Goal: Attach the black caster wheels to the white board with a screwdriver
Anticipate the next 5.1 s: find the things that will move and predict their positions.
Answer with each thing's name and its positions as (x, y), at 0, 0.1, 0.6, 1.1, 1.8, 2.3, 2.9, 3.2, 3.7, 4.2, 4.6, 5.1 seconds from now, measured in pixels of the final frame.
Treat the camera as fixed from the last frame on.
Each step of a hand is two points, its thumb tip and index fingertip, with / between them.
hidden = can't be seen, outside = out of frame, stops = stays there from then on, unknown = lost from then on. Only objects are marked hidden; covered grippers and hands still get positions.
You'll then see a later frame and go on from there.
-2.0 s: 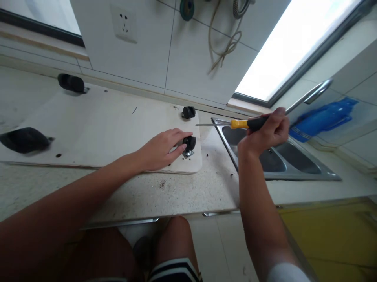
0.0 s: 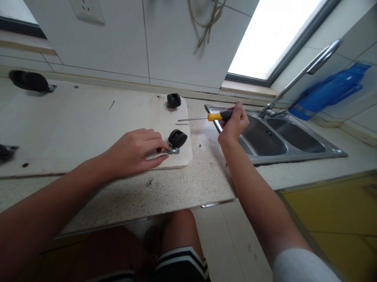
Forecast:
yellow and black screwdriver: (219, 117) (218, 117) (218, 117) (217, 117) (222, 126) (207, 158) (207, 160) (206, 160) (206, 161) (206, 163) (209, 162) (212, 160)
black caster wheel: (177, 139) (177, 139) (178, 139) (180, 144) (179, 148) (177, 142) (176, 139) (176, 139) (176, 139) (176, 141) (178, 144) (179, 147)
left hand: (166, 154)/(168, 152) (167, 154)/(170, 152) (166, 154)/(170, 153) (169, 156)/(169, 153) (167, 154)/(165, 156) (169, 154)/(166, 155) (168, 153)/(170, 152) (167, 153)/(172, 152) (169, 153)/(171, 152) (168, 154)/(168, 154) (170, 156)/(169, 156) (171, 160)/(166, 159)
right hand: (242, 99)/(229, 111) (244, 97)/(230, 111) (247, 96)/(230, 111) (243, 97)/(228, 110) (232, 92)/(222, 111) (177, 147)/(178, 133) (177, 146)/(174, 138) (177, 145)/(173, 137) (176, 144)/(173, 137) (176, 150)/(172, 138) (182, 152)/(176, 138) (185, 148)/(181, 137)

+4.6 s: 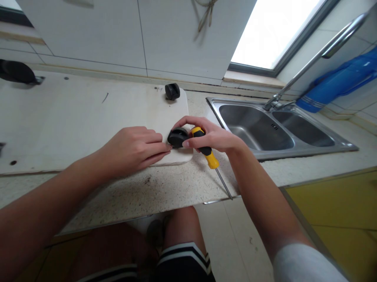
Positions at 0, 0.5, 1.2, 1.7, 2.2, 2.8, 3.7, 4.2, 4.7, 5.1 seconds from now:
yellow and black screwdriver: (211, 158) (214, 156) (176, 71) (164, 85) (163, 89) (166, 93) (140, 95) (155, 94) (152, 94) (157, 92)
left hand: (168, 152)/(168, 152) (170, 156)/(164, 155) (169, 154)/(163, 154) (167, 161)/(177, 147) stops
right hand: (181, 147)/(175, 132) (185, 143)/(180, 131) outside/(189, 15) outside/(167, 53) outside/(167, 57) (136, 15)/(172, 62) (130, 49)/(115, 45) (143, 72)/(140, 51) (147, 72)/(127, 48) (140, 70)/(141, 50)

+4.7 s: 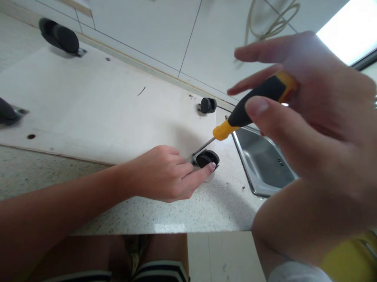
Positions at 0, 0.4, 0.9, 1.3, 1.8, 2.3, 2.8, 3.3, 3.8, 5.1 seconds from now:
yellow and black screwdriver: (233, 124) (234, 121) (240, 118) (242, 119) (237, 122) (241, 130) (243, 133) (223, 151) (250, 143) (250, 133)
small dark screw: (219, 161) (219, 161) (219, 161) (219, 161) (219, 161) (219, 161) (219, 161) (217, 160) (230, 139) (192, 116)
left hand: (195, 179)/(211, 166) (195, 179)/(211, 166) (195, 180)/(211, 166) (195, 180)/(212, 166) (195, 180)/(211, 168) (201, 173)/(197, 149) (198, 169)/(198, 150) (198, 170)/(198, 151) (214, 159)/(204, 144) (194, 119)/(190, 115)
right hand: (242, 103)/(231, 73) (236, 99)/(233, 75) (236, 98)/(253, 76) (223, 111)/(235, 74) (231, 111)/(237, 78) unknown

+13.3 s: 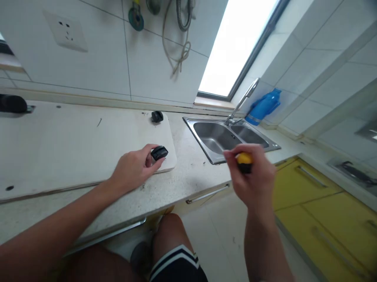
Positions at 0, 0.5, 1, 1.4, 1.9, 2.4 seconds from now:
yellow and black screwdriver: (244, 161) (208, 163) (219, 158) (208, 159) (151, 128) (126, 116)
small dark screw: (204, 163) (204, 163) (204, 163) (204, 162) (136, 132) (120, 122)
left hand: (162, 158)/(158, 150) (160, 159)/(157, 150) (158, 158)/(157, 147) (153, 157)/(157, 143) (136, 126)/(142, 135) (121, 123)/(118, 125)
right hand: (224, 151)/(228, 150) (204, 164)/(203, 164) (214, 160)/(213, 159) (205, 162)/(206, 164) (142, 129)/(144, 128) (126, 117)/(128, 120)

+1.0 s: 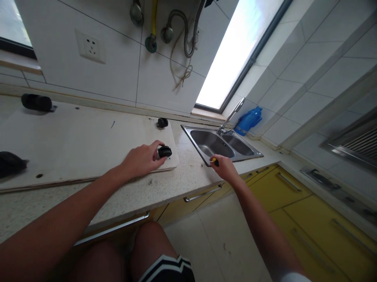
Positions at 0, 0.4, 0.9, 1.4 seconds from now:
yellow and black screwdriver: (214, 161) (205, 162) (164, 131) (144, 120)
small dark screw: (201, 165) (201, 164) (153, 133) (139, 125)
left hand: (165, 158)/(163, 148) (161, 156)/(163, 145) (156, 128)/(155, 136) (139, 125)/(137, 127)
right hand: (210, 162)/(209, 162) (202, 164)/(203, 166) (158, 132)/(158, 131) (144, 121)/(146, 124)

